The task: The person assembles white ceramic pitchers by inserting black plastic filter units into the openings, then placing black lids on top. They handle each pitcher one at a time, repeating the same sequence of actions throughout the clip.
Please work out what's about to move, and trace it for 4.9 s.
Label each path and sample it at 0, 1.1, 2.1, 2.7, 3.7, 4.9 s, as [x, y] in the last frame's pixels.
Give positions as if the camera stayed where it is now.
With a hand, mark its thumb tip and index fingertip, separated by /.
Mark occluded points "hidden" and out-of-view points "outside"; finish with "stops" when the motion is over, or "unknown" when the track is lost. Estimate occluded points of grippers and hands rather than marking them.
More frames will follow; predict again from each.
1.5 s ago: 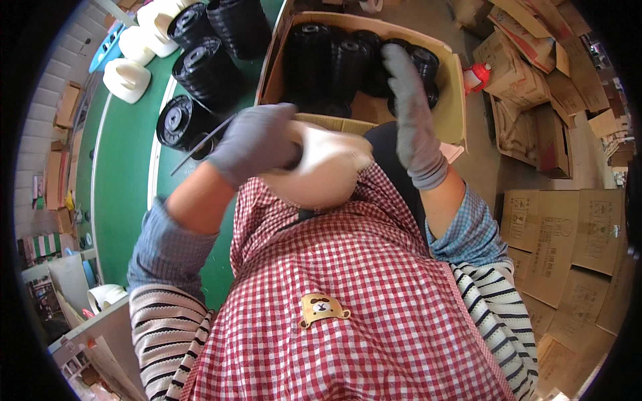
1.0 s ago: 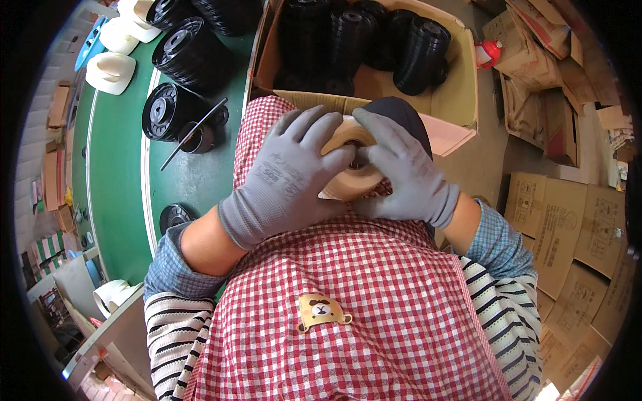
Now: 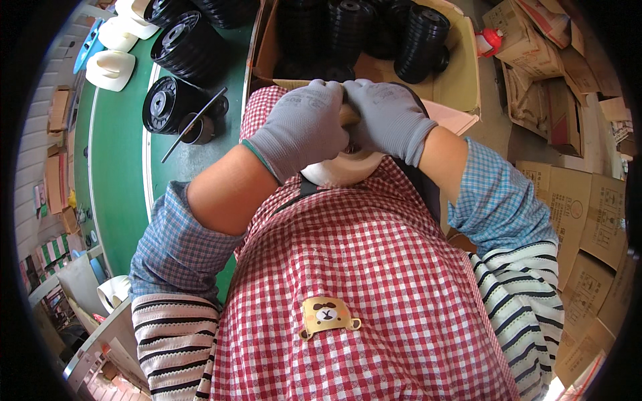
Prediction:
white pitcher: [343, 155] [373, 136] [334, 113] [342, 136] [342, 136] [339, 127]
metal T-handle socket wrench: [196, 127] [196, 127] [267, 77] [344, 92] [326, 83] [355, 21]
left hand: [343, 130]/[330, 101] [322, 132]/[316, 109] [216, 104]/[215, 99] [297, 93]/[288, 91] [425, 147]/[423, 121] [306, 166]/[323, 151]
right hand: [346, 134]/[348, 98] [382, 123]/[386, 54] [330, 79]/[305, 30] [382, 97]/[355, 80] [395, 10]/[324, 32] [381, 17]/[386, 34]

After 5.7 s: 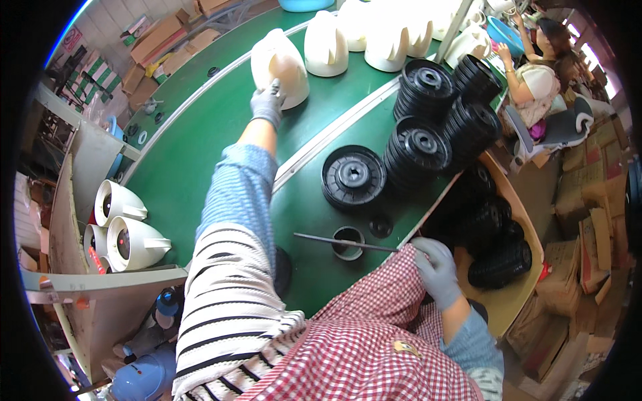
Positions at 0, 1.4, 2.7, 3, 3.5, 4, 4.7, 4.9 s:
white pitcher: [279, 68] [295, 61] stops
white pitcher: [136, 245] [366, 236] [285, 266] [271, 251] [366, 248] [385, 271] [399, 291] [403, 296]
round black plastic lid: [422, 143] [422, 143] [413, 136] [435, 151] [407, 365] [493, 349] [471, 340] [471, 343]
left hand: [273, 81]/[262, 88] [355, 291]/[363, 282] [300, 239]/[325, 233] [305, 231]/[333, 229] [355, 247]/[389, 252] [363, 252]/[401, 263] [378, 248]/[427, 278] [377, 249]/[433, 284]
right hand: [413, 256]/[414, 246] [428, 245]/[410, 192] [436, 152]/[434, 152] [474, 163]/[470, 153] [406, 394]/[400, 353] [496, 381]/[507, 323] [445, 380]/[486, 328] [446, 385]/[484, 334]

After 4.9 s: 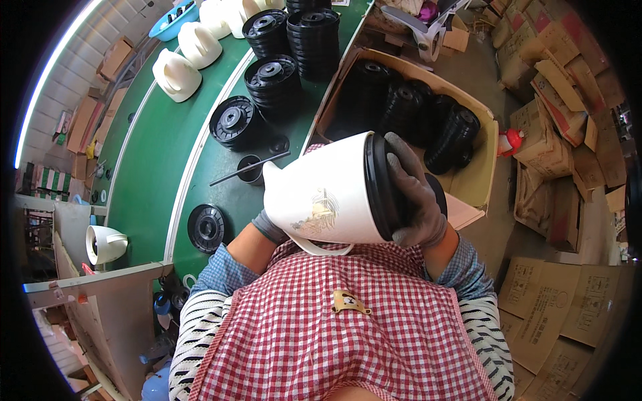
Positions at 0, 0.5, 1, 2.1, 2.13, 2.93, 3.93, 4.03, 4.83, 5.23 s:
white pitcher: [321, 190] [335, 179] [342, 180] [355, 180] [354, 183] [354, 189] [343, 179] [345, 183] [352, 179] [365, 165]
round black plastic lid: [386, 186] [410, 176] [416, 183] [437, 189] [437, 192] [417, 204] [392, 166] [399, 160] [404, 181] [431, 177]
left hand: [269, 159]/[327, 159] [286, 145]/[345, 154] [299, 145]/[345, 154] [290, 136]/[363, 148] [289, 136]/[362, 149] [284, 142]/[356, 157] [286, 151]/[337, 156] [291, 155]/[340, 157] [263, 137]/[324, 142] [307, 135]/[319, 131]
right hand: [390, 250]/[382, 164] [416, 243]/[415, 135] [418, 251]/[416, 166] [424, 242]/[434, 153] [425, 240]/[433, 151] [438, 140]/[421, 90] [465, 156]/[465, 107] [436, 166]/[440, 110] [401, 247]/[427, 146] [446, 183]/[423, 135]

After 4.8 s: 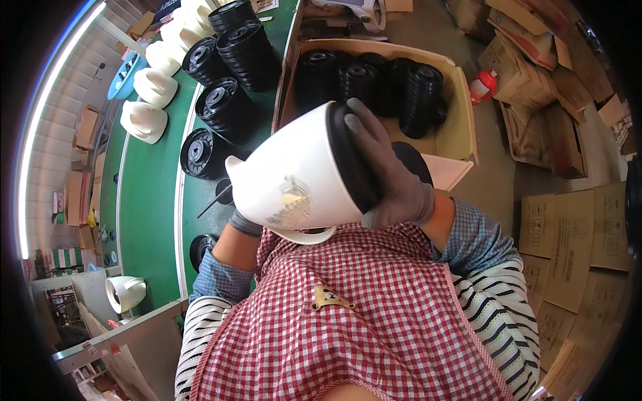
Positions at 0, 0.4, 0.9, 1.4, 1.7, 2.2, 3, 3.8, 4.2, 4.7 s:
white pitcher: [298, 172] [309, 156] [342, 195] [336, 198] [332, 190] [344, 194] [341, 198] [334, 193] [335, 185] [344, 198]
round black plastic lid: [353, 157] [384, 144] hidden hidden hidden hidden hidden hidden hidden [346, 170]
left hand: [223, 160]/[276, 145] [254, 146]/[268, 138] [329, 219]/[328, 174] [339, 230]/[338, 198] [334, 222]/[330, 180] [318, 197]/[325, 155] [347, 198]/[332, 163] [304, 171]/[314, 159] [326, 170]/[324, 153] [219, 202]/[213, 186]
right hand: [357, 224]/[348, 117] [392, 145]/[364, 106] [361, 180]/[353, 147] [348, 223]/[350, 200] [349, 207]/[346, 183] [369, 180]/[365, 173] [346, 185]/[339, 158] [360, 138]/[354, 115] [395, 131]/[380, 116] [367, 182]/[354, 169]

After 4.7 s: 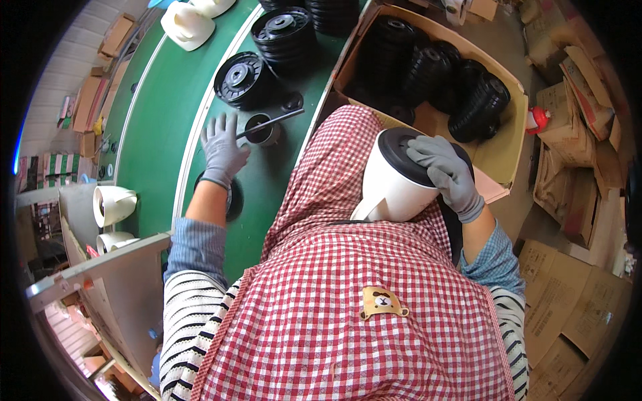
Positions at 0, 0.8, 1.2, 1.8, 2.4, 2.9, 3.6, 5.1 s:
white pitcher: [399, 183] [412, 158] [412, 158] [412, 158] [412, 158] [412, 158] [371, 145] [173, 50]
white pitcher: [113, 205] [113, 205] [113, 205] [113, 205] [113, 205] [113, 205] [113, 205] [108, 191]
metal T-handle socket wrench: [262, 129] [425, 130] [425, 128] [420, 122] [437, 98] [431, 104] [435, 86] [204, 130]
round black plastic lid: [409, 155] [424, 133] [424, 133] [424, 133] [424, 133] [424, 133] hidden hidden
left hand: [247, 137]/[246, 118] [400, 116]/[398, 113] [403, 114]/[395, 119] [425, 118]/[425, 118] [457, 195]/[451, 182] [370, 86]/[366, 109] [319, 174]/[318, 160] [119, 178]/[103, 192]
right hand: [426, 175]/[414, 156] [447, 145]/[433, 122] [443, 154]/[434, 125] [439, 164]/[395, 95] [418, 83]/[389, 97] [435, 155]/[444, 141] [447, 104]/[445, 108] [416, 121]/[410, 113]

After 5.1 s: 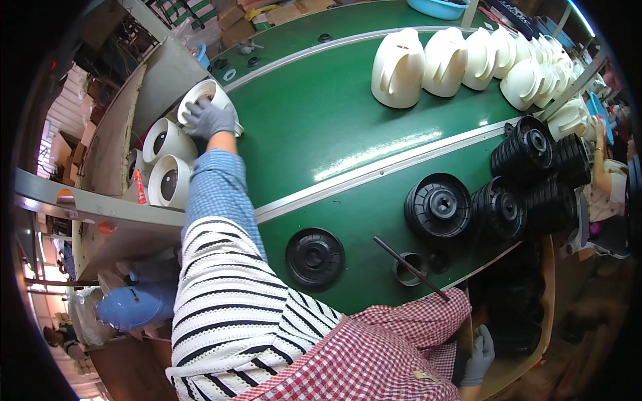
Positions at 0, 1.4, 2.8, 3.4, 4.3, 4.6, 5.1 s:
white pitcher: [208, 108] [421, 319] [419, 322] [427, 348] [434, 355] [431, 354] [460, 376]
round black plastic lid: [507, 209] [507, 209] outside outside outside outside outside
left hand: [228, 105]/[201, 97] [404, 308]/[429, 289] [393, 282]/[413, 258] [419, 323]/[445, 313] [445, 305]/[461, 321] [453, 290]/[466, 321] [465, 307]/[473, 325]
right hand: [480, 338]/[482, 327] [471, 354]/[475, 302] outside/[398, 387] outside/[493, 392] outside outside outside/[507, 391]

